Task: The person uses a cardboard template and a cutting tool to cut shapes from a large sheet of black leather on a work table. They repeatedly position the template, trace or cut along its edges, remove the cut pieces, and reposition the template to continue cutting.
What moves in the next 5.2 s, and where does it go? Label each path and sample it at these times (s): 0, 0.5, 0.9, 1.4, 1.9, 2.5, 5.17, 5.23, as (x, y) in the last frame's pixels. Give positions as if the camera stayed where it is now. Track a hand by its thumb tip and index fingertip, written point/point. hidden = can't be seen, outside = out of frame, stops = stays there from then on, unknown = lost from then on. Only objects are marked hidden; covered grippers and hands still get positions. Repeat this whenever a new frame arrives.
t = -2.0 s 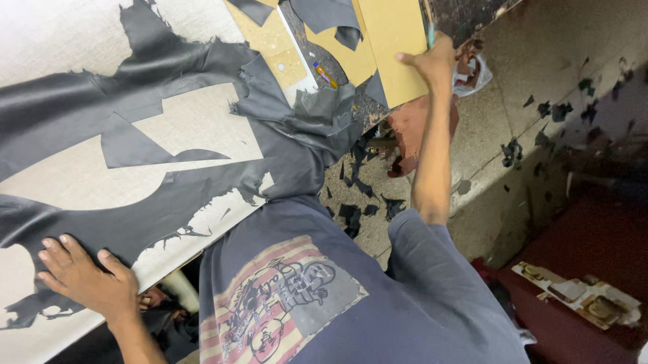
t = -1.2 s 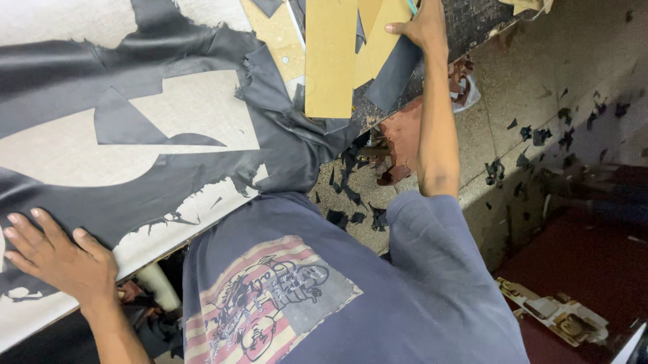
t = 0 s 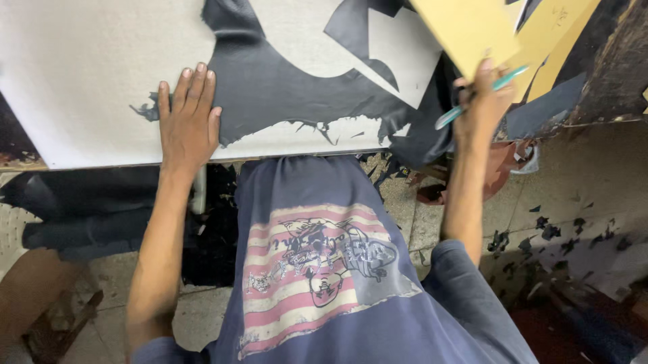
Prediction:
teal cutting knife: (484, 96) (341, 102) (349, 123) (360, 116) (309, 74) (364, 77) (352, 83) (374, 83)
wide tapered cardboard template with a hole: (468, 32) (278, 83) (285, 83) (289, 80) (293, 93) (289, 74) hidden (288, 63)
left hand: (223, 110)/(215, 75) (225, 108)/(224, 73) (238, 110)/(238, 77) (245, 109)/(244, 76) (301, 145)/(291, 109) (299, 113)/(304, 73) unknown
right hand: (488, 60)/(483, 67) (322, 92)/(326, 91) (327, 114)/(338, 97) (339, 110)/(346, 94) (261, 87)/(243, 57) (370, 90)/(369, 74) (313, 92)/(301, 75) (335, 89)/(322, 71)

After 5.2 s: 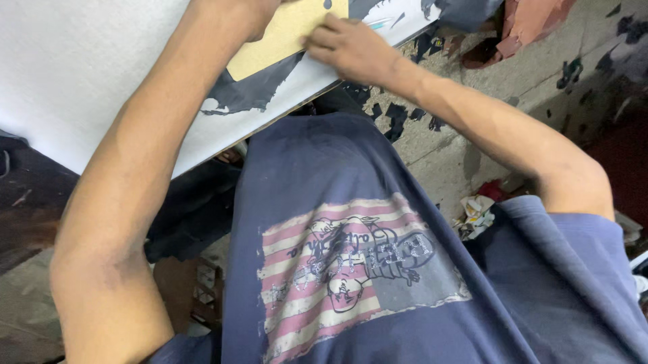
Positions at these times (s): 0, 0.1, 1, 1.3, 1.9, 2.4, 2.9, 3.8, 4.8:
teal cutting knife: (377, 24) (409, 13) (310, 97) (280, 70) (304, 67) (367, 122) (468, 120) outside (279, 35)
wide tapered cardboard template with a hole: hidden (283, 36) (267, 82) (274, 61) (278, 53) outside hidden hidden hidden
tapered black leather panel: hidden hidden hidden hidden hidden (233, 108) (233, 108) (173, 131) (211, 98)
ragged black leather strip: hidden hidden (195, 113) (163, 98) hidden hidden hidden hidden hidden
crumpled black leather scraps: hidden hidden (312, 112) (280, 95) (292, 87) (342, 127) hidden hidden hidden
right hand: (327, 58)/(305, 43) (355, 41)/(330, 25) (318, 101)/(307, 83) (270, 91)/(261, 32) (299, 68)/(293, 55) (356, 126)/(362, 121) (454, 125)/(460, 118) outside (262, 75)/(284, 27)

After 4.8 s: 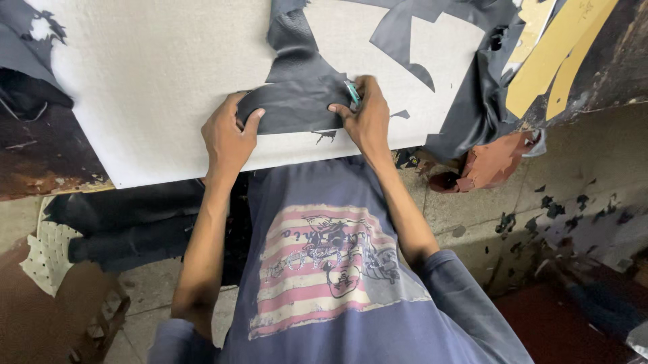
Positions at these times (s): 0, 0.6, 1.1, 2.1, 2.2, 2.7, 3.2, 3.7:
teal cutting knife: (352, 93) (434, 98) outside (414, 92) (418, 73) (475, 102) (501, 63) (507, 48)
large black leather sheet: (466, 15) (466, 15) (466, 15) outside outside (356, 29) (359, 33) (354, 45)
tapered black leather panel: (296, 106) (376, 117) hidden hidden hidden hidden hidden hidden
pointed black leather offcut: (395, 38) (395, 38) (395, 38) (430, 21) (419, 28) hidden hidden hidden
left hand: (259, 113)/(247, 95) (278, 132)/(256, 103) (385, 198)/(392, 185) outside outside (148, 72)/(143, 46) (164, 71)/(156, 75) (165, 73)/(154, 82)
right hand: (331, 110)/(357, 91) (420, 101)/(439, 82) outside (397, 91)/(415, 80) (396, 80)/(417, 69) (447, 115)/(456, 105) (485, 66)/(494, 74) (487, 52)/(513, 50)

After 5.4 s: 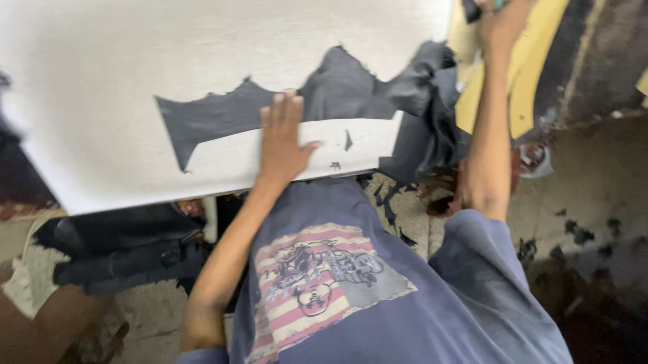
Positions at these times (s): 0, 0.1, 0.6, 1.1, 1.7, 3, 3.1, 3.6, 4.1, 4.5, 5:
teal cutting knife: hidden outside (421, 45) (241, 101) (260, 106) (254, 103) (251, 101) (254, 132) (247, 129) (242, 127) (236, 124)
narrow rectangular cardboard template with a hole: hidden hidden (355, 23) (172, 108) (186, 100) (195, 112) (195, 108) (208, 96) (210, 101) (198, 112) (201, 108)
large black leather sheet: (339, 93) (354, 92) stops
left hand: (315, 144)/(288, 99) (318, 143)/(299, 102) (148, 145)/(130, 117) (130, 136)/(116, 112) (145, 131)/(139, 114) (217, 147)/(204, 103) (221, 142)/(212, 97) (173, 110)/(210, 82) (169, 90)/(213, 82) (161, 104)/(215, 94) (189, 103)/(210, 93)

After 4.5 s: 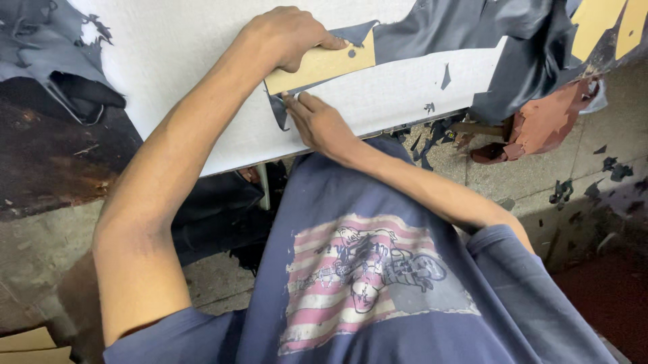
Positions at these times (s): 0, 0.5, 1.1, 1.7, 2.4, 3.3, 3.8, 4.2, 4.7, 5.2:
teal cutting knife: (375, 83) (367, 79) (489, 104) (580, 115) (573, 114) (426, 70) (461, 66) (458, 69) (452, 75) (458, 79)
narrow rectangular cardboard template with a hole: (322, 63) (327, 58) (330, 61) outside (541, 50) (411, 67) (405, 67) (407, 67) (401, 69) (390, 60)
large black leather sheet: (486, 25) (486, 25) (486, 25) (486, 25) (486, 25) (472, 29) (483, 37) (486, 40) (570, 49) (570, 49)
thin arched leather scrap: hidden hidden hidden (270, 51) (270, 51) (262, 79) (258, 75) (267, 26) (290, 9) outside
left hand: (282, 54)/(344, 40) (316, 53)/(340, 39) (350, 77)/(344, 48) outside (425, 81)/(424, 64) (337, 52)/(325, 54) (331, 57)/(330, 49) (305, 41)/(305, 42) (309, 40)/(305, 12) (346, 92)/(345, 68)
right hand: (295, 115)/(283, 95) (325, 97)/(302, 80) (485, 101)/(487, 90) (579, 113)/(575, 103) (580, 83)/(571, 85) (415, 79)/(422, 42) (434, 83)/(458, 42) (431, 82)/(449, 41) (427, 87)/(457, 47) (433, 79)/(452, 55)

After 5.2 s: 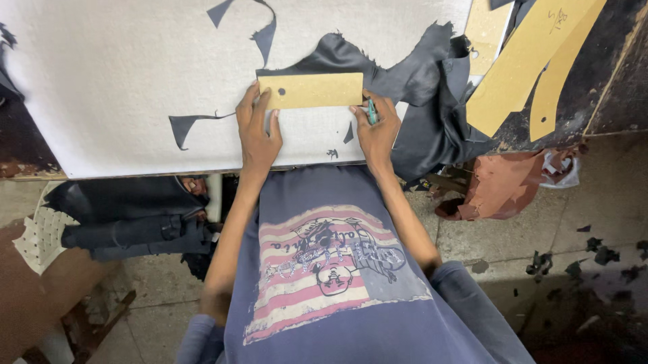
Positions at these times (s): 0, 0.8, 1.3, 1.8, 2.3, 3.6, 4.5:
teal cutting knife: (372, 111) (342, 69) (355, 67) (460, 104) (396, 110) (464, 111) (479, 105)
narrow rectangular cardboard template with a hole: (311, 91) (339, 79) (335, 85) (344, 79) (353, 73) hidden outside
large black leather sheet: (400, 81) (400, 81) (400, 81) (400, 81) (400, 81) (537, 88) (484, 127)
triangular leather scrap with a thin tail: (182, 128) (182, 128) (182, 128) (182, 128) (182, 128) (182, 128) (257, 172)
left hand: (275, 115)/(270, 93) (334, 126)/(325, 89) (343, 131)/(333, 100) (355, 119)/(363, 82) (378, 84)/(404, 58) (411, 66)/(400, 52) (252, 179)/(250, 176)
right hand: (351, 110)/(364, 91) (351, 84)/(346, 54) (306, 83)/(293, 61) (423, 85)/(420, 75) (406, 106)/(413, 89) (462, 108)/(466, 94) (453, 113)/(490, 97)

